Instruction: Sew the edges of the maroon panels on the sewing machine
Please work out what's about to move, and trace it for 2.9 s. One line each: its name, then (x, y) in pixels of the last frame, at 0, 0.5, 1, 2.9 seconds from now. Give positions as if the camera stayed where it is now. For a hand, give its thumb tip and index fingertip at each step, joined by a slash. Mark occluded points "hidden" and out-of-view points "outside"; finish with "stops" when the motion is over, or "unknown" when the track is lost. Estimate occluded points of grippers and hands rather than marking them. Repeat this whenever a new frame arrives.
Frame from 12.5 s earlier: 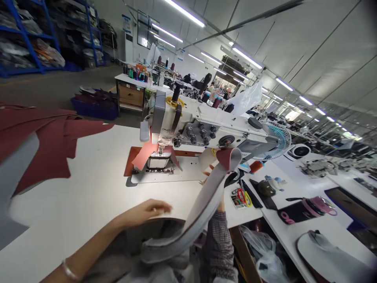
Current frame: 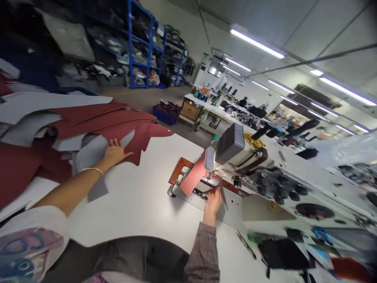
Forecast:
grey and maroon panel: (106, 153) (120, 191) (139, 241) (190, 253)
right hand: (219, 188)/(215, 187) (212, 220)/(207, 219) (172, 198)/(165, 197) (224, 187)/(222, 182)

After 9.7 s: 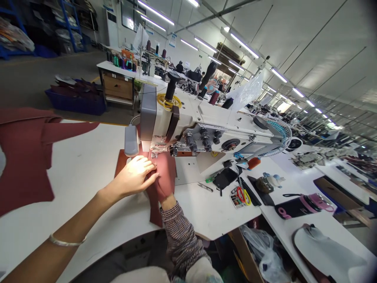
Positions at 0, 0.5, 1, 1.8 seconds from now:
small maroon fabric strip: (164, 175) (163, 168) (162, 163) (161, 157)
left hand: (158, 173)/(156, 170) (158, 172)/(155, 170) (158, 170)/(155, 167) (148, 163)/(151, 160)

